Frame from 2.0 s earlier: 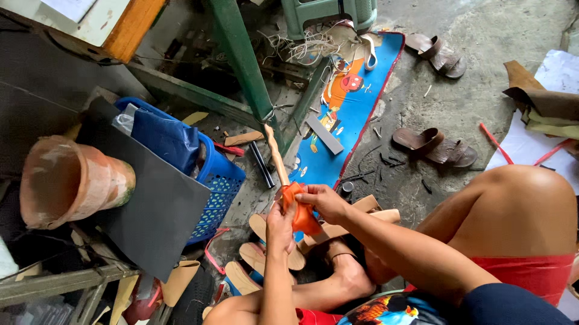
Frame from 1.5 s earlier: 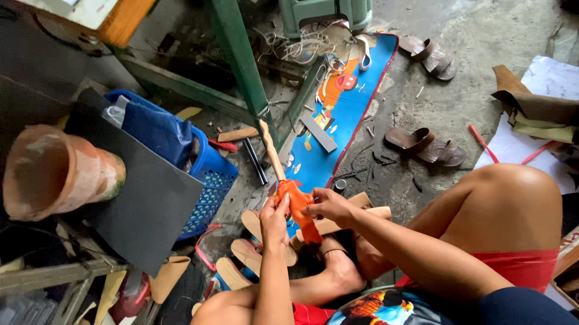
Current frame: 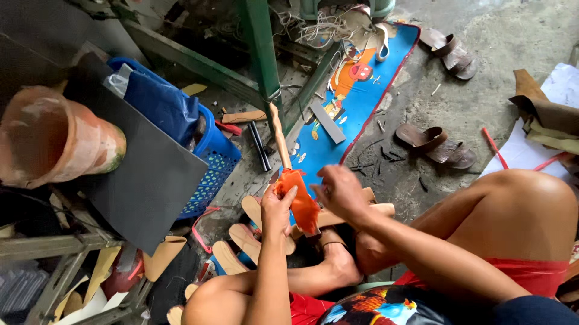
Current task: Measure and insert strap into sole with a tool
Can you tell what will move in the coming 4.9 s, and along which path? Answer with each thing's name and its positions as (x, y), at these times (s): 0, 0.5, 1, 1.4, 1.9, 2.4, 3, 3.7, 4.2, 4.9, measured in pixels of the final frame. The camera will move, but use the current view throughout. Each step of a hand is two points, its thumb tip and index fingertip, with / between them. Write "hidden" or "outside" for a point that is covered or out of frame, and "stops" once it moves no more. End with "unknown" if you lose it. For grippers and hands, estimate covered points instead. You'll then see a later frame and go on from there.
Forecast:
tan leather strap sleeve: (280, 137) (280, 137) (280, 137) (277, 140) (277, 142) (280, 146) (281, 170) (286, 180) (289, 199) (293, 217)
orange cloth puller on a wire: (299, 200) (301, 199) (286, 185) (288, 211) (291, 215) (292, 224) (286, 226) (293, 239) hidden hidden
flat gray strip: (313, 237) (315, 239) (307, 250) (300, 259) (299, 260) (299, 260) (295, 261) hidden hidden hidden
left hand: (297, 186)/(289, 182) (289, 186)/(267, 180) (298, 186)/(296, 190) (286, 192)/(296, 195) (292, 191)/(300, 193) (298, 196)/(297, 200) (298, 227)/(302, 221) (286, 218)/(295, 230) (302, 261)/(299, 239) (303, 277)/(298, 265)
right hand: (311, 187)/(317, 175) (303, 199)/(304, 199) (300, 227)/(301, 217) (273, 158)/(276, 165) (284, 138)/(293, 154) (275, 165)/(276, 166) (269, 180)/(277, 184) (295, 219)/(303, 219) (303, 241)/(306, 243) (308, 261)/(313, 261)

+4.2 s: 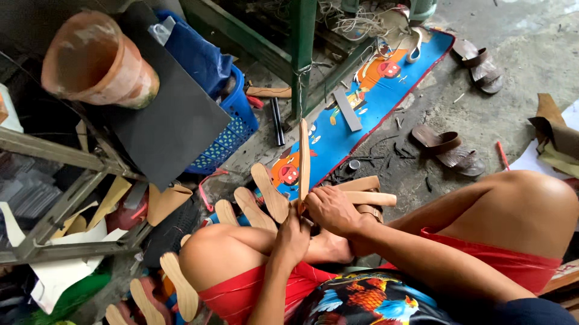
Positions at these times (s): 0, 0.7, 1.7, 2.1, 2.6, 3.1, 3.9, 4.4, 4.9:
tan leather strap sleeve: (304, 161) (305, 177) (305, 187) (304, 185) (303, 185) (305, 185) (311, 188) (369, 218) (376, 215)
left hand: (303, 221)/(304, 202) (302, 234)/(300, 223) (301, 237)/(295, 229) (296, 234)/(301, 224) (294, 229)/(300, 225) (299, 232)/(304, 226) (315, 170)/(322, 172) (369, 198)/(376, 196) (380, 223)/(393, 208)
right hand: (308, 202)/(312, 204) (310, 221)/(315, 222) (309, 238)/(315, 240) (302, 241)/(308, 229) (308, 235)/(310, 230) (307, 233)/(315, 237) (315, 228)/(314, 239) (393, 271)/(409, 288) (402, 254)/(399, 231)

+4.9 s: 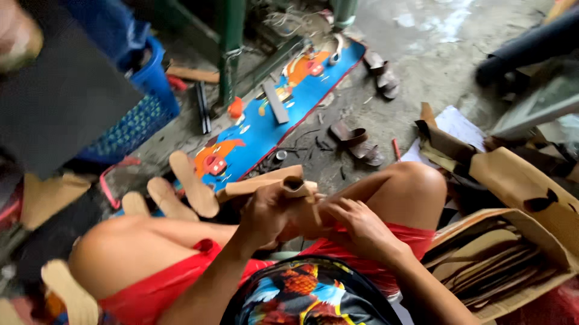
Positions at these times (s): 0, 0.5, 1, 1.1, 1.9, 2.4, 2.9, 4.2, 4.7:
tan leather strap sleeve: (300, 197) (337, 187) (388, 188) (384, 185) (386, 185) (371, 187) (375, 182) (395, 194) (395, 186)
left hand: (304, 204)/(315, 189) (303, 211)/(305, 209) (354, 173)/(348, 173) (361, 171)/(354, 174) (349, 164)/(341, 171) (333, 169)/(326, 173) (328, 158)/(325, 166) unknown
right hand: (322, 232)/(320, 212) (382, 173)/(390, 183) (441, 202)/(444, 200) (428, 195)/(430, 194) (445, 202)/(447, 209) (431, 195)/(429, 202) (444, 199)/(440, 205) (445, 201)/(441, 213) (435, 196)/(435, 208)

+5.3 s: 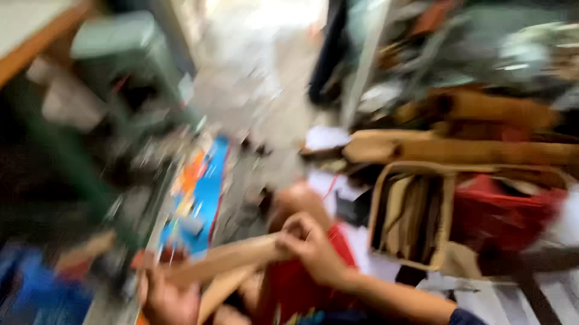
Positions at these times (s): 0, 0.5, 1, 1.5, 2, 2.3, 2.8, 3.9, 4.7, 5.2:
tan leather strap sleeve: (226, 260) (160, 310) (192, 309) (212, 300) (189, 290) stops
tan leather strap sleeve: (86, 250) (86, 250) (86, 250) (86, 250) (86, 250) (86, 250) (78, 265) (152, 293) (175, 265) (187, 251)
left hand: (144, 266)/(152, 255) (143, 304)/(139, 298) (158, 319)/(155, 324) outside (157, 267)/(151, 265) (127, 288)/(128, 281) (120, 260)/(115, 260) (45, 294)/(36, 282) unknown
right hand: (279, 239)/(284, 233) (193, 295)/(198, 298) (207, 305)/(216, 300) (186, 245)/(189, 230) (182, 242)/(179, 228) (160, 241)/(158, 237) (173, 259)/(173, 261) (131, 292)/(112, 305) (174, 222)/(169, 225) (177, 253)/(167, 250)

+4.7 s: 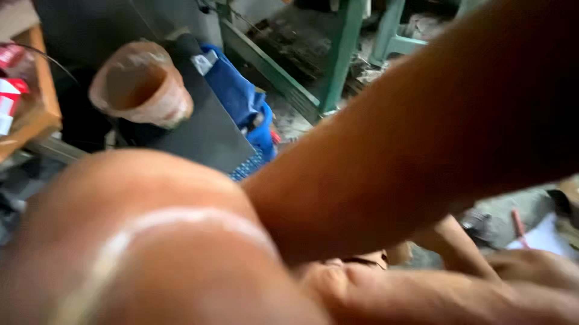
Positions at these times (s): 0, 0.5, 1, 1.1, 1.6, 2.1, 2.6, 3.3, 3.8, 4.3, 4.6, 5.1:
tan leather strap sleeve: (378, 223) (394, 220) (390, 211) (391, 212) (383, 213) (352, 213) (346, 226) (349, 206) (366, 212) (340, 223) (338, 217) (342, 215)
orange cloth puller on a wire: (327, 181) (327, 181) (327, 181) (327, 181) (327, 181) (326, 184) (325, 192) (327, 183) (326, 179) (322, 161) stops
right hand: (393, 177)/(385, 174) (382, 211)/(376, 200) (378, 199)/(374, 189) (379, 203)/(374, 194) (369, 196)/(368, 188) (342, 187)/(340, 186) (325, 207)/(331, 211) (331, 181)/(335, 190) (361, 178)/(353, 187) (324, 185)/(320, 197) (329, 175)/(321, 192) (328, 179)/(328, 193)

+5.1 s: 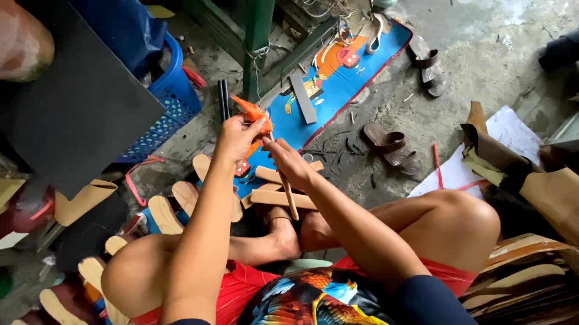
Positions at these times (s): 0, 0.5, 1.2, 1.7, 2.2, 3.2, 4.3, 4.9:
tan leather strap sleeve: (282, 178) (284, 178) (290, 188) (284, 182) (277, 183) (255, 79) (254, 90) (254, 90)
orange cloth puller on a wire: (255, 115) (257, 115) (257, 113) (258, 115) (260, 113) (257, 134) (275, 149) (259, 154)
flat gray strip: (303, 98) (303, 98) (303, 98) (303, 98) (303, 98) (303, 98) (300, 86) (317, 80)
left hand: (267, 117)/(262, 115) (270, 118)/(267, 116) (273, 119)/(269, 120) (271, 119)/(267, 119) (271, 118)/(268, 118) (268, 81)/(266, 93) (265, 140)/(265, 140) (267, 146)/(262, 138)
right hand: (264, 137)/(266, 151) (264, 149)/(273, 158) (262, 132)/(264, 155) (260, 150)/(266, 157) (270, 131)/(258, 144) (262, 98)/(263, 115) (286, 99)/(293, 106) (313, 103)/(320, 86)

